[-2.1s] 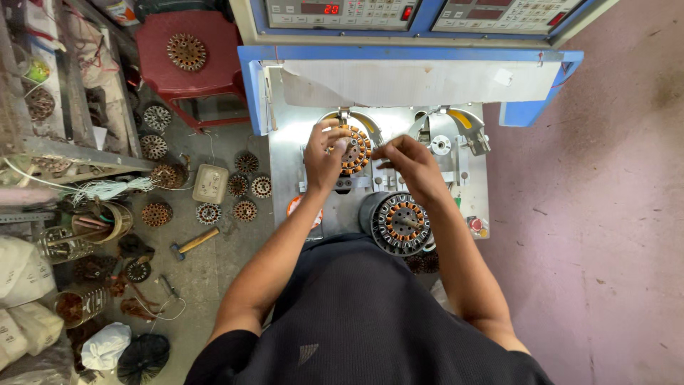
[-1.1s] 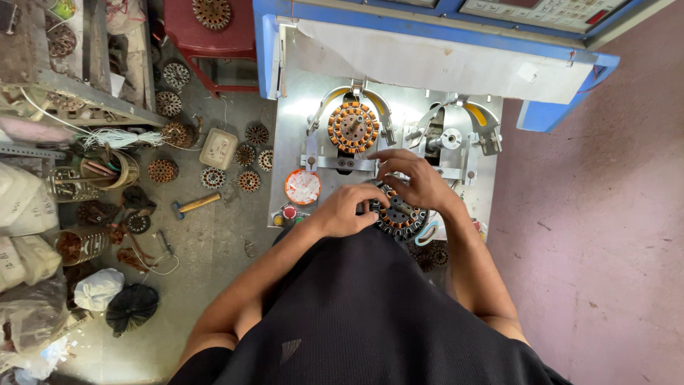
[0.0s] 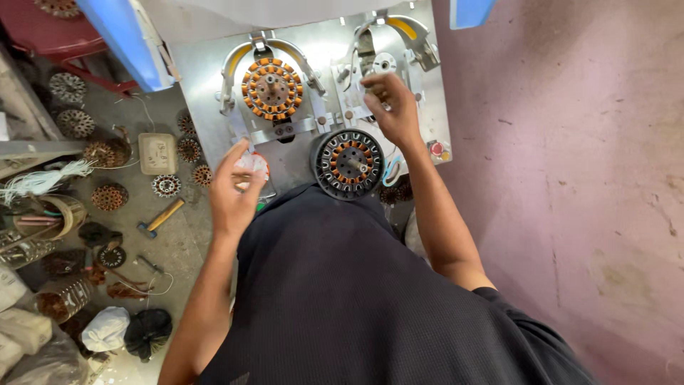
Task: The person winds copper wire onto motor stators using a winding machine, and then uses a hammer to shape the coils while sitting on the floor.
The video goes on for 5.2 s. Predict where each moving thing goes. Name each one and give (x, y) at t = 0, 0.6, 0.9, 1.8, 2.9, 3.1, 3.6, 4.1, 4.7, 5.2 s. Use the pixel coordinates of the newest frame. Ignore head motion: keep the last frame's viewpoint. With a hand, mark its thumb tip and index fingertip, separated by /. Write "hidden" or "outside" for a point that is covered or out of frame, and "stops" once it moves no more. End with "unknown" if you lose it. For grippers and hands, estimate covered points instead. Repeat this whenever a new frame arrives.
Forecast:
half-wound stator with white slots: (349, 161) (360, 159) (351, 155) (363, 154) (342, 159) stops
black plastic spool: (342, 167) (348, 166) (342, 158) (354, 154) (345, 152) stops
metal hex key: hidden hidden hidden hidden (284, 190) (284, 176) (278, 146) (284, 140) (284, 124) (284, 123)
left hand: (264, 174)/(250, 145) (342, 187)/(332, 166) (334, 187)/(333, 162) (263, 187)/(265, 181) (276, 181)/(273, 174) (278, 174)/(272, 162) (267, 129)/(270, 124) (267, 126)/(266, 118) stops
right hand: (366, 100)/(365, 86) (383, 137)/(388, 135) (393, 140)/(397, 140) (394, 166)/(393, 161) (290, 198)/(296, 195) (289, 193)/(293, 194) (287, 154)/(277, 158) (287, 145)/(285, 156) (287, 132)/(285, 148) (286, 132)/(288, 148)

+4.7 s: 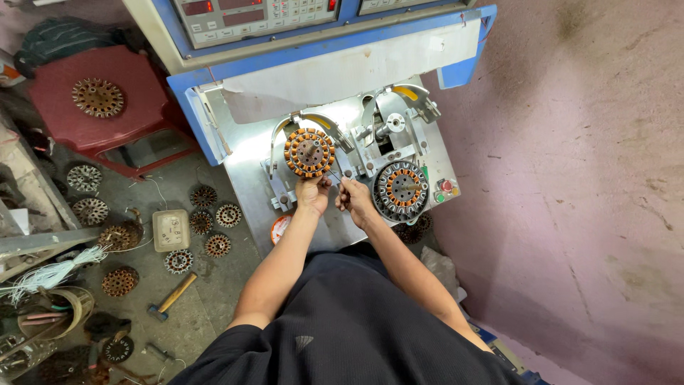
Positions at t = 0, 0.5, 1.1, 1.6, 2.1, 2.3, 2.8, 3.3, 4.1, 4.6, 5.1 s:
fully wound copper stator: (309, 153) (309, 153) (309, 153) (309, 153) (314, 150) (323, 150) (373, 174) (393, 184) (374, 174) (412, 176) (412, 176)
half-wound stator with white slots: (402, 188) (402, 188) (402, 188) (402, 188) (402, 188) (402, 188) (458, 154) (502, 155) (438, 150) (316, 148) (314, 153)
metal hex key: (339, 171) (340, 171) (339, 178) (341, 223) (339, 211) stops
left hand: (323, 171)/(316, 166) (324, 172)/(316, 169) (327, 174)/(321, 167) (323, 186)/(315, 180) (334, 145)/(320, 147) (342, 141)/(331, 143) (375, 142)/(377, 152) (397, 144)/(401, 155) (404, 157)/(399, 139) (315, 160)/(290, 144) (310, 156)/(292, 145)
right hand: (344, 177)/(344, 190) (345, 176)/(347, 190) (346, 184)/(348, 185) (352, 235)/(356, 235) (384, 220)/(388, 211) (420, 184)/(432, 174) (493, 147)/(492, 150) (569, 143)/(559, 147) (478, 144)/(480, 143) (329, 156)/(322, 149) (323, 159)/(320, 153)

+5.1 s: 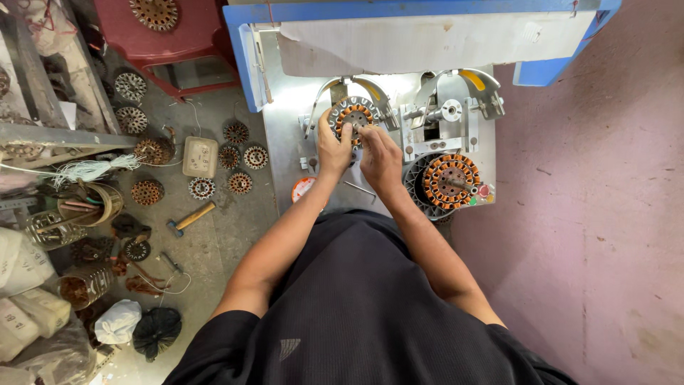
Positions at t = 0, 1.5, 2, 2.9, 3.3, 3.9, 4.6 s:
half-wound stator with white slots: (354, 122) (347, 117) (348, 114) (346, 112) (342, 109) stops
metal hex key: (361, 189) (361, 189) (361, 189) (361, 189) (361, 189) (353, 173) (356, 134)
left hand: (348, 124)/(332, 107) (339, 118)/(319, 96) (355, 145)/(317, 105) (357, 142)/(315, 104) (355, 137)/(313, 102) (359, 150)/(333, 130) (347, 122)/(344, 114)
right hand: (363, 135)/(361, 128) (364, 128)/(360, 129) (347, 126)/(346, 115) (356, 104)/(353, 103) (356, 127)/(357, 110) (366, 182)/(371, 178) (369, 146)/(368, 141)

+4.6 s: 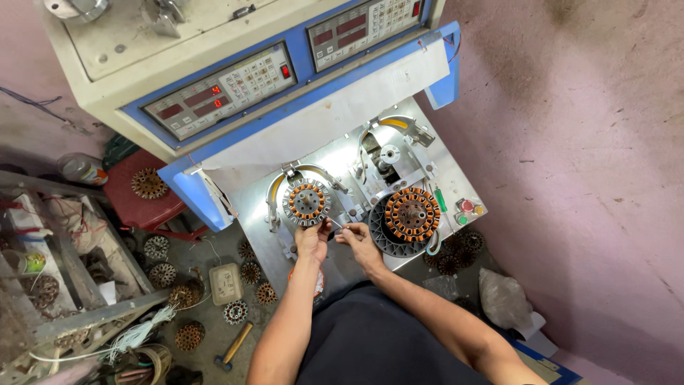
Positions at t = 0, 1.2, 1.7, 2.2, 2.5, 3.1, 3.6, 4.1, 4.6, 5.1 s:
metal hex key: (336, 224) (333, 223) (340, 225) (337, 224) (338, 230) (334, 233) (335, 230) (334, 232) (334, 231) (341, 263)
left hand: (320, 217)/(317, 211) (323, 223)/(315, 217) (327, 225)/(320, 221) (323, 226)/(320, 224) (325, 225)/(324, 220) (322, 223)/(322, 221) (322, 222)/(324, 220) (325, 224)/(324, 221) (325, 226)/(323, 223) (327, 223)/(277, 215)
right hand: (345, 231)/(344, 226) (342, 235)/(341, 228) (352, 222)/(348, 230) (352, 216)/(347, 230) (348, 229)/(346, 241) (341, 232)/(342, 242) (340, 231)/(345, 235) (338, 227)/(340, 240) (342, 232)/(344, 235) (355, 263)/(364, 264)

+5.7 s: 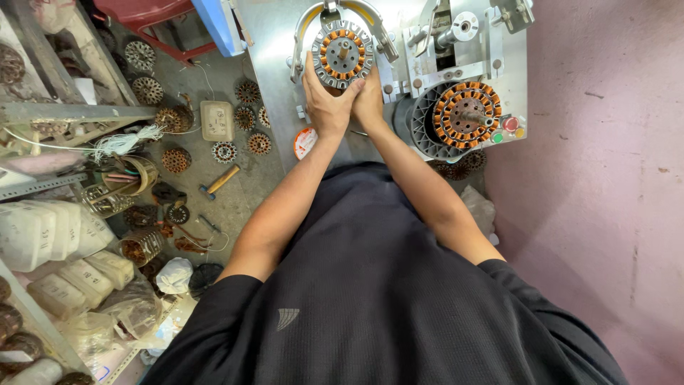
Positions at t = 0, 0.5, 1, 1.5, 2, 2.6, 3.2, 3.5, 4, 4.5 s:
orange lid of white pieces: (306, 143) (306, 143) (306, 143) (306, 143) (306, 143) (306, 143) (306, 146) (291, 132) stops
left hand: (364, 82)/(307, 52) (367, 79)/(310, 49) (368, 81)/(311, 49) (367, 80)/(310, 50) (366, 80)/(309, 49) (363, 78)/(303, 48) (312, 171)/(293, 170) (311, 175)/(300, 169) (320, 179)/(301, 166) (306, 166)/(293, 170)
right hand: (353, 79)/(358, 61) (341, 56)/(336, 46) (336, 61)/(336, 46) (336, 64)/(337, 47) (336, 67)/(340, 47) (340, 85)/(354, 66) (326, 163)/(324, 130) (311, 146)/(316, 121) (333, 147)/(334, 126) (348, 136)/(352, 120)

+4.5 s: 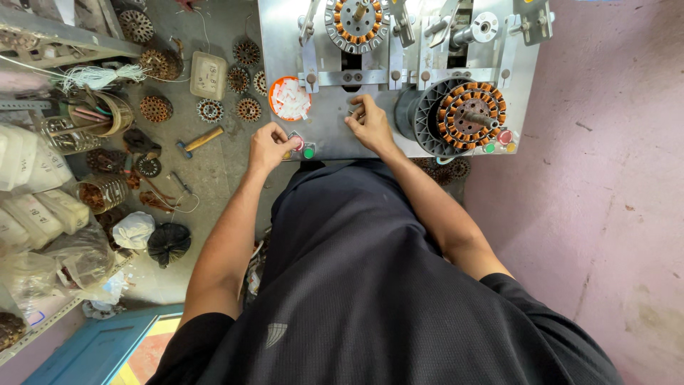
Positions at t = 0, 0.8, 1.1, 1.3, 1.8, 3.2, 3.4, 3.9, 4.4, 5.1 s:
left hand: (299, 141)/(284, 143) (377, 55)/outside (375, 53)/outside (374, 51)/outside (373, 51)/outside (309, 152)/(302, 137) (311, 151)/(303, 136) (304, 144)/(289, 146) (302, 144)/(289, 142) (310, 149)/(296, 135)
right hand: (348, 119)/(354, 103) (360, 48)/(365, 32) (363, 46)/(365, 36) (358, 41)/(363, 30) (361, 41)/(365, 33) (355, 77)/(361, 62) (355, 78)/(360, 64) (356, 77)/(358, 67) (337, 63)/(341, 55) outside

